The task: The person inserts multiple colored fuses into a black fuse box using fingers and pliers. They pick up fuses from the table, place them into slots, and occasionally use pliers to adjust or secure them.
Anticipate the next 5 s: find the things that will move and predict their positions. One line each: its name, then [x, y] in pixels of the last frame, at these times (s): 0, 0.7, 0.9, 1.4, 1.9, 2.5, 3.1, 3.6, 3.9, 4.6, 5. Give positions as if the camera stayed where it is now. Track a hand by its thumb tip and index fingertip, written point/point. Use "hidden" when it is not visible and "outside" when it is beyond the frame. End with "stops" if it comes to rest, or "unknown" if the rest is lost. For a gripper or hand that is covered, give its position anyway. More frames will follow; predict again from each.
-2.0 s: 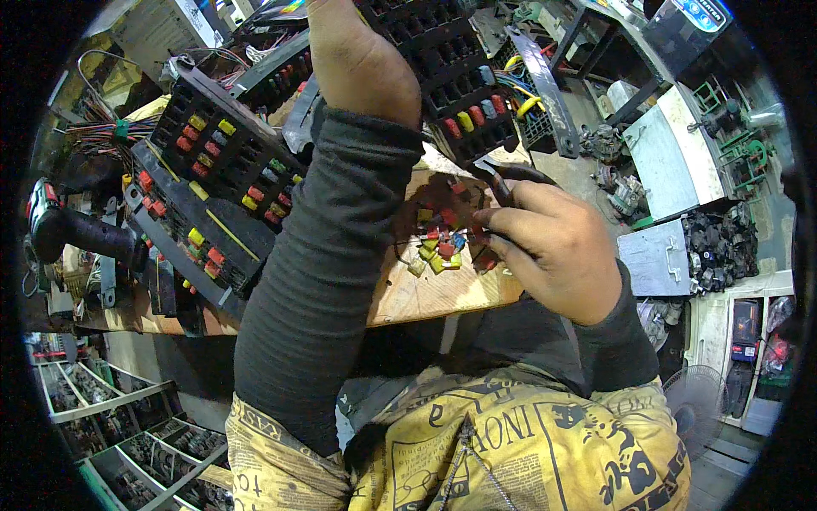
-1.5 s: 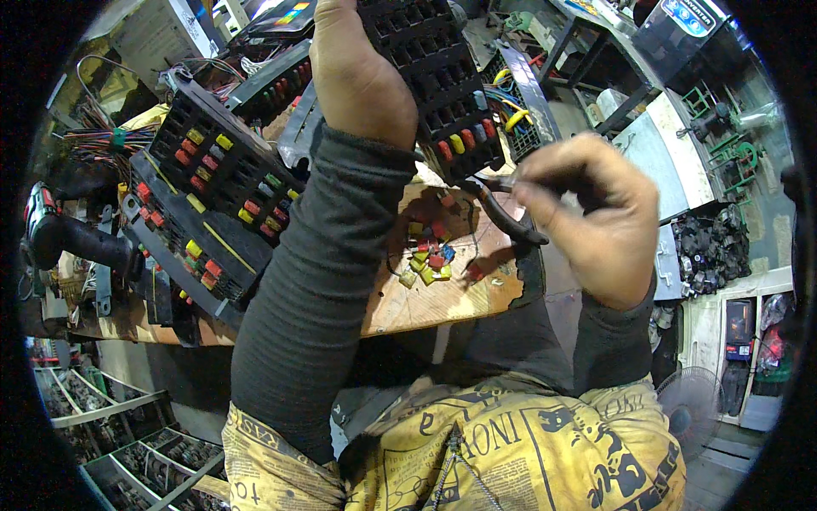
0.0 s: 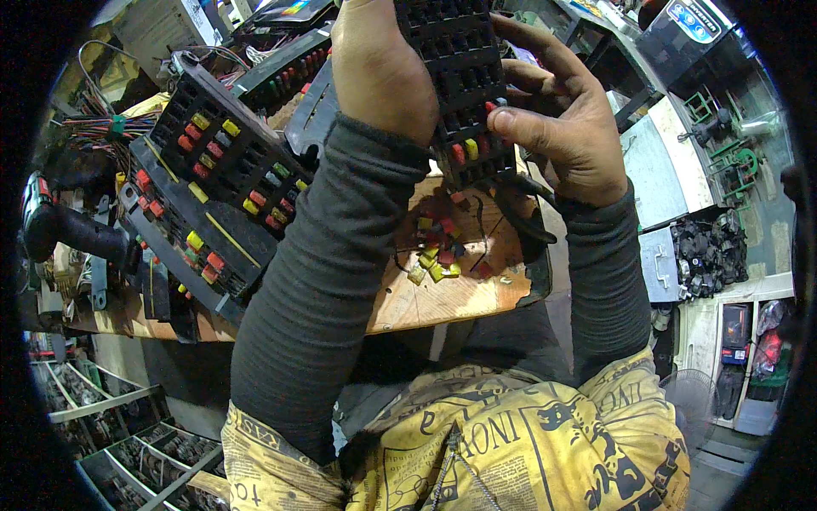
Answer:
blue blade fuse: [457, 250] [457, 250] [457, 250] [457, 250] [457, 250] [517, 181] [483, 106] [482, 110] [481, 114] stops
right hand: [493, 123]/[491, 27] [494, 121]/[491, 36] [490, 119]/[495, 35] [542, 152]/[546, 118] [467, 261]/[482, 237] [517, 198]/[536, 186] [481, 124]/[503, 128] [483, 123]/[484, 29] [482, 130]/[490, 26] [480, 132]/[490, 35] [488, 131]/[493, 23]

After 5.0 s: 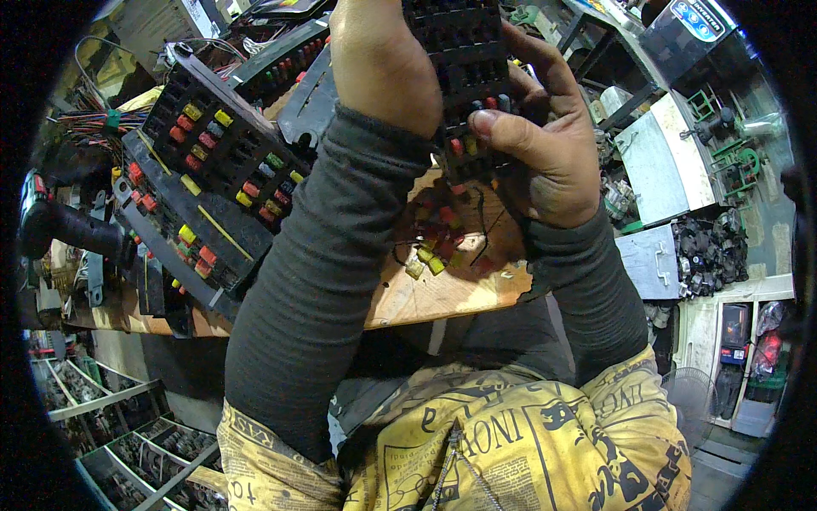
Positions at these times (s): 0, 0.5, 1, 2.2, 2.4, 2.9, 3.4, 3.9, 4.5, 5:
black fuse box: [465, 74] [461, 73] [459, 69] [468, 61] [472, 67] [468, 69] [468, 70] [458, 70] [459, 68] [449, 57]
red blade fuse: [484, 266] [484, 266] [481, 265] [471, 114] [470, 104] [464, 109] [467, 108] [461, 106] stops
right hand: [490, 121]/[495, 12] [519, 118]/[521, 29] [501, 271]/[494, 257] [492, 118]/[487, 92] [468, 112]/[489, 23] [447, 122]/[477, 5] [463, 113]/[479, 12] [481, 113]/[506, 15] [468, 107]/[489, 18] [464, 118]/[481, 16]

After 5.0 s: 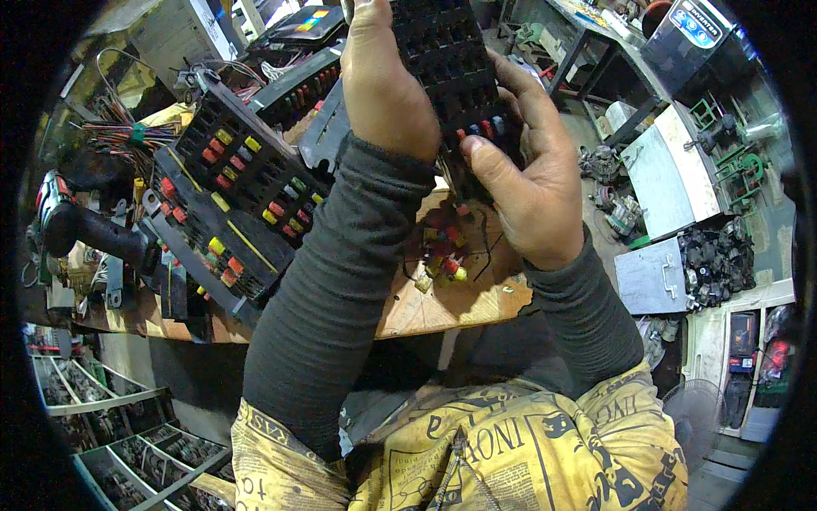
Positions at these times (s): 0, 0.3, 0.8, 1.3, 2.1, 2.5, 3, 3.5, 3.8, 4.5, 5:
black fuse box: [452, 89] [447, 86] [448, 86] [450, 88] [459, 83] [462, 82] [464, 91] [470, 96] [474, 100] [461, 97] [459, 88]
yellow blade fuse: [461, 273] [461, 273] [461, 273] [469, 268] [467, 141] [463, 137] [460, 135] [457, 144] [460, 144] [455, 142] [453, 137]
left hand: outside outside [336, 0]/outside outside outside outside outside outside outside outside outside
right hand: [466, 145]/[480, 49] [528, 224]/[532, 165] [482, 284]/[483, 264] [485, 284]/[487, 265] [480, 146]/[482, 134] [481, 154]/[471, 136] [466, 144]/[479, 57] [470, 141]/[470, 52] [468, 145]/[471, 54] [472, 138]/[487, 42] [498, 146]/[471, 117]

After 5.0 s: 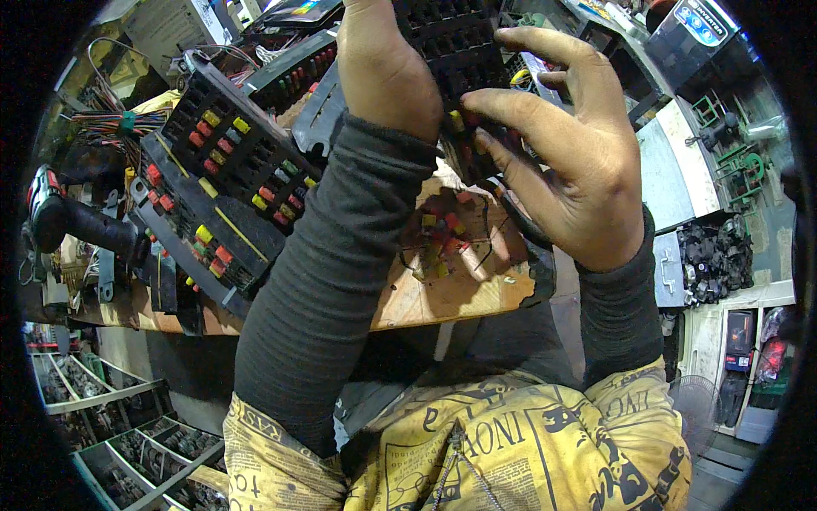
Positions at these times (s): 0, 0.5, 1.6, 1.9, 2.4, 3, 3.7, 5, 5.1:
black fuse box: [462, 70] [464, 66] [469, 69] [471, 79] [465, 78] [464, 74] [446, 71] [439, 73] [444, 64]
red blade fuse: hidden hidden hidden [496, 101] [493, 100] [495, 106] [485, 113] [486, 129] [491, 119]
blue blade fuse: hidden hidden hidden [486, 105] [481, 104] [483, 110] [472, 117] [473, 133] [478, 123]
yellow blade fuse: [456, 120] [460, 122] [519, 183] [538, 205] [489, 252] [551, 171] [507, 78] [551, 173] [550, 176]
right hand: [503, 131]/[475, 99] [509, 137]/[482, 96] [519, 159]/[481, 115] [553, 229]/[554, 194] [495, 270]/[502, 251] [551, 185]/[562, 155] [524, 97]/[517, 68] [543, 185]/[563, 159] [542, 186]/[561, 161]

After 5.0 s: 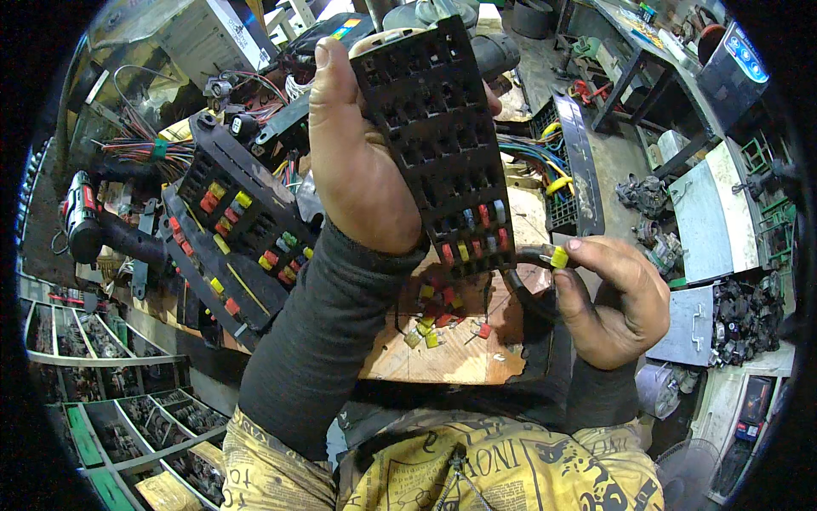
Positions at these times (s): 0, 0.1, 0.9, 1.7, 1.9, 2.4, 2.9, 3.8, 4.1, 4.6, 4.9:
black fuse box: [438, 147] [435, 146] [447, 138] [458, 148] [458, 148] [454, 152] [463, 153] [454, 156] stops
red blade fuse: [484, 215] [482, 213] [489, 195] [495, 208] [495, 207] [491, 213] hidden hidden hidden hidden hidden
blue blade fuse: [468, 218] [467, 217] [474, 201] [481, 212] [482, 212] hidden hidden hidden hidden hidden hidden
yellow blade fuse: [559, 257] [557, 260] [562, 263] [511, 130] [506, 127] [494, 131] [502, 133] [489, 146] hidden hidden hidden
left hand: [276, 63]/[453, 45] [263, 66]/[465, 47] [294, 53]/[450, 36] [306, 55]/[437, 41] [311, 51]/[444, 43] [298, 54]/[436, 39] [340, 39]/[466, 29] [331, 48]/[447, 28] [328, 44]/[449, 28] [332, 49]/[445, 33] [315, 50]/[431, 31]
right hand: [551, 267]/[572, 246] [549, 268]/[569, 248] [554, 272]/[576, 249] [528, 152]/[516, 116] [525, 154]/[514, 117] [496, 143]/[489, 93] [489, 145]/[490, 45] [495, 163]/[480, 62] [485, 162]/[468, 62] [479, 163]/[460, 66] [480, 152]/[466, 61]

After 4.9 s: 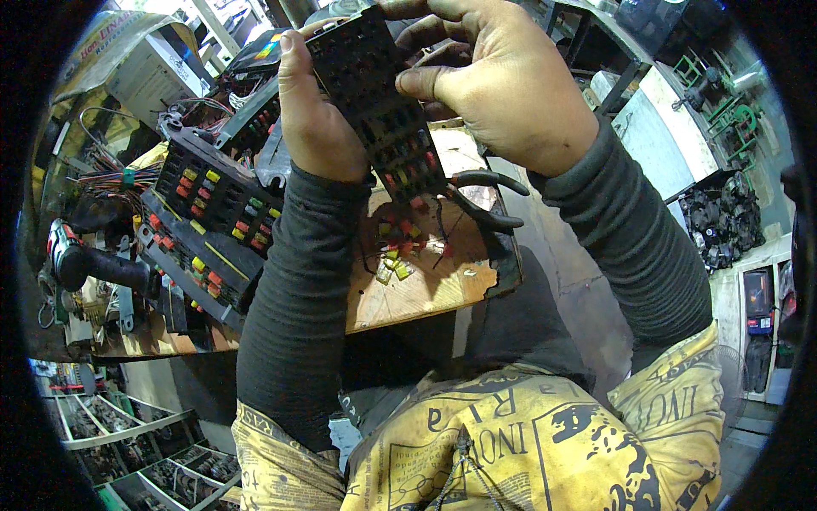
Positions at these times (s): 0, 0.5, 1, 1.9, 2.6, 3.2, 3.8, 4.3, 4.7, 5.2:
black fuse box: [377, 105] [380, 105] [376, 103] [390, 91] [383, 91] [397, 97] [403, 97] [407, 98] [404, 99] [393, 89]
red blade fuse: [447, 250] [447, 250] [447, 250] [460, 228] [386, 73] [409, 78] [413, 79] [415, 80] [416, 85] [401, 68]
left hand: [253, 54]/[341, 19] [272, 48]/[353, 20] [271, 49]/[354, 22] [268, 47]/[374, 34] [291, 35]/[351, 20] [299, 27]/[365, 8] [307, 32]/[358, 17] [315, 26]/[357, 15] [326, 26]/[374, 22] [296, 36]/[356, 16]
right hand: [391, 86]/[368, 29] [403, 89]/[380, 32] [393, 82]/[370, 28] [470, 231]/[474, 219] [409, 81]/[395, 64] [406, 90]/[398, 10] [417, 80]/[406, 14] [414, 81]/[403, 17] [409, 93]/[401, 23] [449, 147]/[463, 51]

